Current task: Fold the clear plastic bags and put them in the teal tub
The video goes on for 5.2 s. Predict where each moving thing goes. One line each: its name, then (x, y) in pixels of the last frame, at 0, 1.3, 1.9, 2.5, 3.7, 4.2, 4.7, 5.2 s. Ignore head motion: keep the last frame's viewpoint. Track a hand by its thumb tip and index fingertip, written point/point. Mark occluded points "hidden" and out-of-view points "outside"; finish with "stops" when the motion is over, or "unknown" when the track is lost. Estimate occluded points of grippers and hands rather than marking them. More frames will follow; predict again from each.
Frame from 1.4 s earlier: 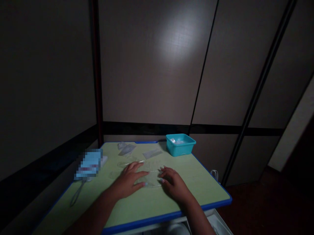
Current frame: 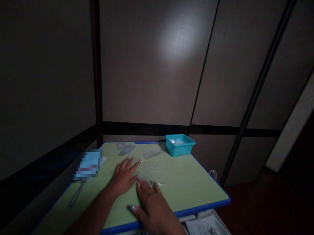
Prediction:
clear plastic bag: (146, 175) (146, 175) (146, 175) (146, 175) (131, 174) stops
left hand: (136, 175)/(140, 161) (142, 183)/(139, 166) (136, 161)/(134, 157) (130, 156)/(130, 155) (130, 155)/(131, 156) (132, 162)/(132, 163) (130, 163)/(131, 164) (133, 156)/(133, 160)
right hand: (134, 210)/(136, 184) (145, 195)/(146, 180) (143, 199)/(147, 178) (138, 178)/(135, 167) (139, 175)/(136, 165) (139, 175)/(136, 165) (140, 170)/(138, 165) (138, 171)/(136, 163)

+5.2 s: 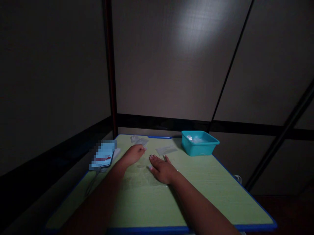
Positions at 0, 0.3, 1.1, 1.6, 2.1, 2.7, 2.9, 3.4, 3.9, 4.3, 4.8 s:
clear plastic bag: (143, 172) (158, 173) stops
left hand: (146, 150)/(146, 155) (158, 158)/(156, 147) (161, 167)/(155, 154) (161, 166)/(156, 155) (160, 165)/(156, 155) (159, 162)/(157, 150) (154, 165)/(153, 152) (166, 170)/(162, 157) unknown
right hand: (151, 168)/(149, 158) (154, 163)/(153, 152) (170, 158)/(170, 151) (166, 161)/(165, 154) (164, 164)/(162, 154) (170, 161)/(170, 153) (169, 161)/(171, 153) (168, 162)/(170, 152) (167, 162)/(170, 152) (174, 158)/(174, 150) (164, 167)/(164, 158)

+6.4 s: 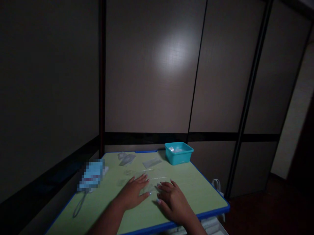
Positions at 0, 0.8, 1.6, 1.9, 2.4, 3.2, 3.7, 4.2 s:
left hand: (149, 194)/(152, 180) (150, 196)/(152, 177) (141, 191)/(150, 180) (137, 199)/(145, 191) (133, 194)/(136, 192) (132, 188)/(131, 194) (133, 174)/(130, 179) (130, 177)/(130, 180)
right hand: (160, 203)/(156, 200) (159, 203)/(157, 191) (165, 193)/(161, 190) (167, 188)/(163, 195) (165, 194)/(166, 191) (168, 188)/(170, 193) (162, 177)/(164, 180) (163, 177)/(163, 179)

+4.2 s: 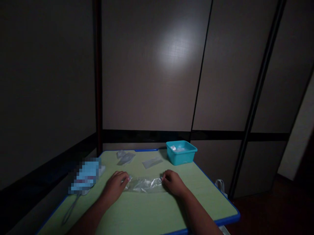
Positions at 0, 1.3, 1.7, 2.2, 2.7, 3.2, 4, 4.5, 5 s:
clear plastic bag: (145, 185) (144, 182) (144, 183) (145, 182) (152, 184) (145, 181) (145, 181) (139, 182) (139, 187)
left hand: (128, 177)/(128, 181) (129, 172)/(128, 175) (129, 172)/(129, 175) (129, 172)/(129, 175) (148, 184)/(149, 173) (156, 204)/(157, 181) (155, 201)/(154, 180) (125, 186)/(125, 180) (124, 190)/(123, 189)
right hand: (164, 178)/(164, 180) (163, 177)/(164, 179) (164, 177)/(165, 178) (165, 176)/(167, 177) (167, 176)/(167, 176) (163, 173)/(162, 171) (153, 185)/(156, 173) (153, 184)/(155, 172) (159, 188)/(156, 176)

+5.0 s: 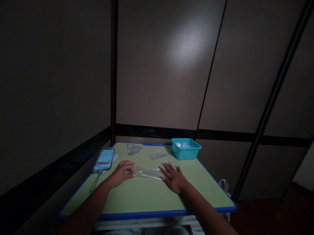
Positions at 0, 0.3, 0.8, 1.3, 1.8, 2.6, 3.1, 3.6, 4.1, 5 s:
left hand: (134, 175)/(133, 174) (133, 177)/(132, 177) (128, 171)/(131, 172) (192, 191)/(183, 171) (181, 184)/(172, 169) (142, 185)/(137, 173) (173, 175)/(167, 166) (146, 172)/(144, 163) (145, 171)/(144, 162) (171, 175)/(168, 165)

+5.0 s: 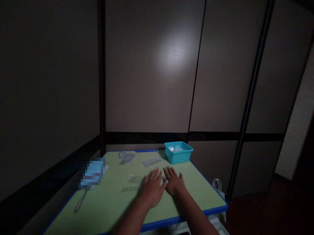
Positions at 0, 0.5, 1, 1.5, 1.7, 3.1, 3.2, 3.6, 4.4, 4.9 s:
clear plastic bag: (140, 183) (140, 183) (140, 183) (140, 183) (140, 183) (140, 173) stops
right hand: (164, 179)/(164, 169) (165, 178)/(165, 168) (165, 177)/(165, 168) (166, 176)/(167, 167) (169, 171)/(169, 161) (140, 182)/(139, 175) (140, 182)/(138, 175) (141, 180)/(138, 176) (141, 178)/(141, 176) (141, 176)/(140, 175)

